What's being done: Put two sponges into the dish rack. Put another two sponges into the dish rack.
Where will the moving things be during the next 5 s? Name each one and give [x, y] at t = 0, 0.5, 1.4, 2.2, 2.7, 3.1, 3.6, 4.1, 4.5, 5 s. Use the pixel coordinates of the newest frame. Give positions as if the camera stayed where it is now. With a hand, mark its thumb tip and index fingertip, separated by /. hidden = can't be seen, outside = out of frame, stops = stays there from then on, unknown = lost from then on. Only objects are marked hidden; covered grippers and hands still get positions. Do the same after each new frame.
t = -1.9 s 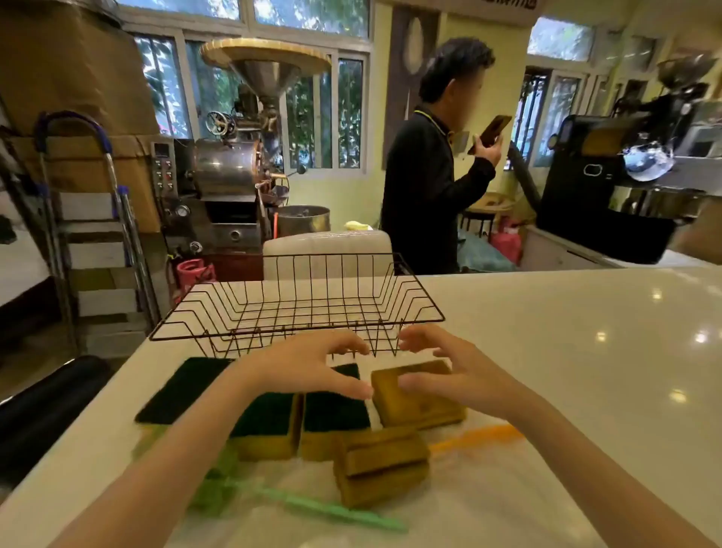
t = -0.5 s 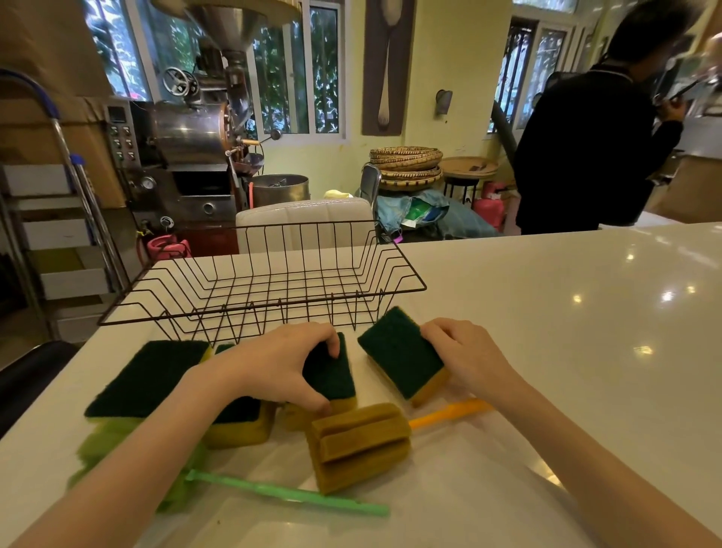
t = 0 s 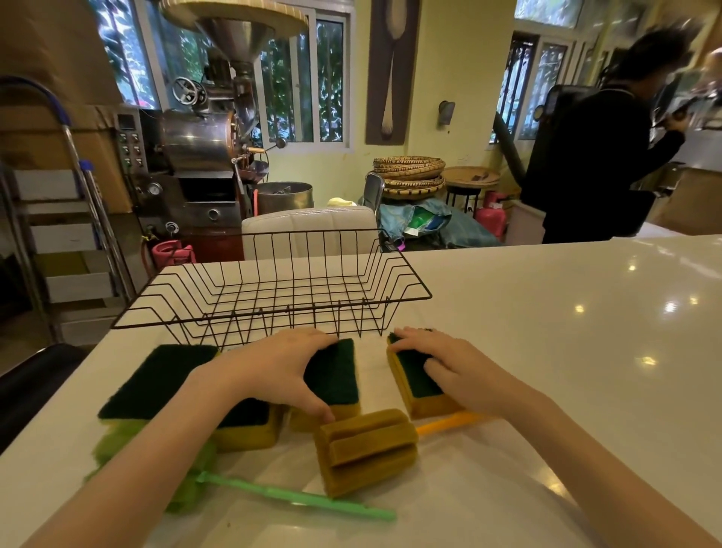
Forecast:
green and yellow sponge: [423, 379] [425, 374] [361, 241] [349, 273] [348, 273] [347, 279] stops
green and yellow sponge: [328, 384] [329, 383] [312, 262] [312, 280] [310, 275] [306, 280] stops
green and yellow sponge: [249, 411] [249, 411] [249, 411] [249, 411] [249, 411] [249, 411] [249, 411] [256, 391] [261, 389] [267, 310]
dark green and yellow sponge: [158, 389] [158, 389] [158, 389] [158, 389] [158, 389] [158, 389] [158, 389] [166, 389] [167, 387] [167, 319]
left hand: [339, 416]/[349, 329] [343, 408]/[349, 335] [319, 273]/[327, 238] [320, 292]/[324, 270] [321, 286]/[324, 264] [269, 265]/[274, 211] [196, 379]/[212, 339] [158, 412]/[193, 364] [174, 411]/[197, 359] [182, 329]/[200, 281]
right hand: [418, 361]/[383, 342] [430, 401]/[391, 348] [363, 264]/[346, 221] [348, 290]/[328, 260] [344, 294]/[327, 254] [286, 280]/[281, 220] [214, 412]/[205, 339] [232, 428]/[229, 364] [243, 421]/[232, 363] [259, 326]/[234, 281]

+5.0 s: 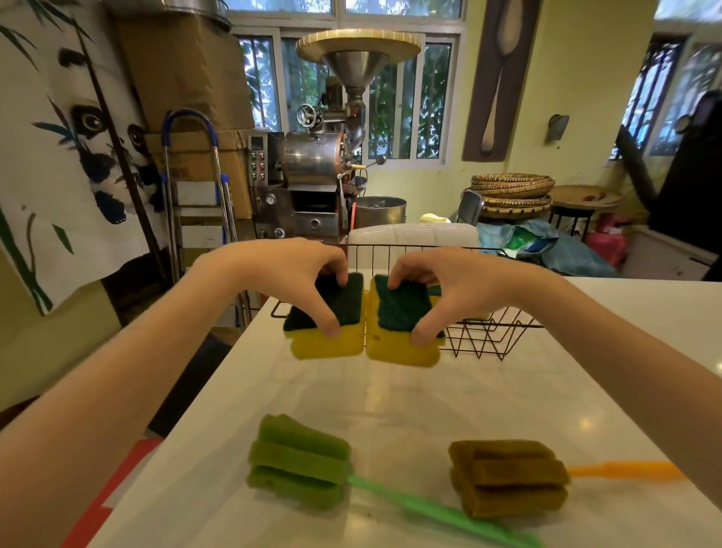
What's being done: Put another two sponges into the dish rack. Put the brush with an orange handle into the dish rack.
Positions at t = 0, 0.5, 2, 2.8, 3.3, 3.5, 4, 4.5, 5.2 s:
green and yellow sponge: [403, 319] [410, 260] [386, 287] stops
dark green and yellow sponge: [326, 315] [350, 264] [343, 292] stops
sponge brush with orange handle: [547, 476] [547, 476] [547, 476] [547, 476] [547, 476] [547, 476] [545, 466] [512, 405] [409, 280]
left hand: [340, 326]/[352, 285] [359, 277]/[366, 243] [350, 304]/[357, 276] [375, 286]/[381, 263] [494, 355]/[493, 277] [554, 443]/[542, 330] [554, 525]/[554, 432] [503, 435]/[523, 376] [392, 298]/[407, 259]
right hand: [407, 333]/[383, 288] [412, 270]/[398, 234] [385, 297]/[376, 268] [393, 292]/[379, 253] [485, 352]/[468, 272] [551, 421]/[541, 305] [637, 502]/[604, 443] [595, 428]/[587, 418] [472, 287]/[460, 283]

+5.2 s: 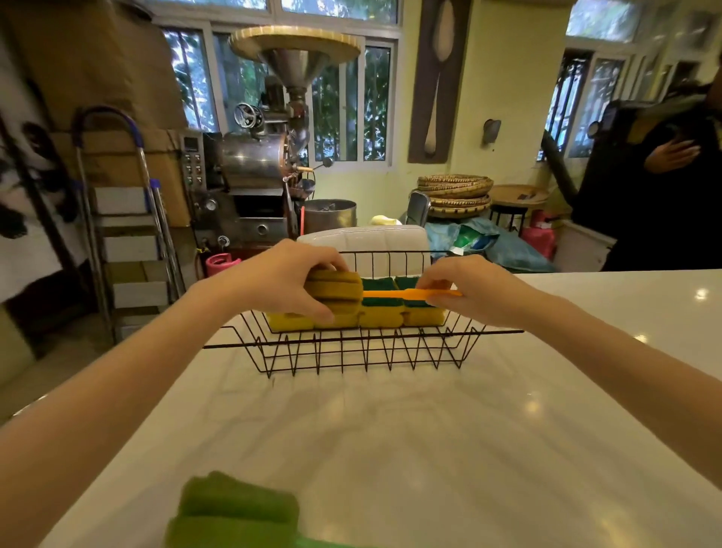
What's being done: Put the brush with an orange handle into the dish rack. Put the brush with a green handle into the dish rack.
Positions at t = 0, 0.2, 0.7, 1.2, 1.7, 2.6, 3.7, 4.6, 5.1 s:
sponge brush with orange handle: [359, 294] [334, 296] [316, 323] [318, 331] [324, 331] stops
sponge brush with green handle: [248, 520] [248, 520] [248, 520] [248, 520] [248, 520] [301, 517] [384, 185] [401, 254] [400, 315]
left hand: [341, 316]/[355, 271] [314, 314]/[325, 277] [300, 337]/[309, 305] [293, 340]/[309, 313] [302, 315]/[309, 284] outside/[306, 489] [328, 191]/[345, 185] [337, 295]/[350, 292] [338, 324]/[355, 312]
right hand: [425, 297]/[413, 292] [396, 299]/[383, 292] [375, 319]/[365, 325] [368, 329]/[359, 329] [357, 316]/[339, 298] outside/[337, 539] [392, 246]/[381, 230] [391, 277]/[380, 266] [418, 320]/[412, 290]

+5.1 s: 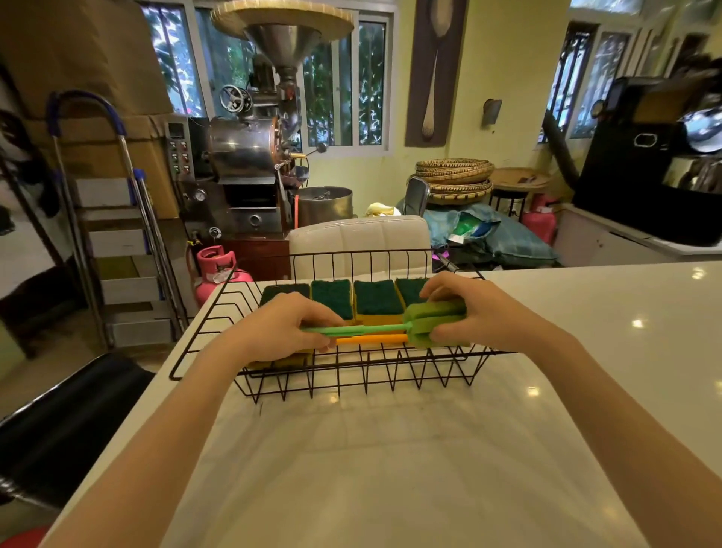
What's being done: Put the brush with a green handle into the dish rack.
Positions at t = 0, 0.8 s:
sponge brush with green handle: [404, 328] [413, 362]
left hand: [334, 340]/[353, 325] [352, 334]/[352, 366]
right hand: [424, 335]/[417, 301] [422, 327]/[424, 335]

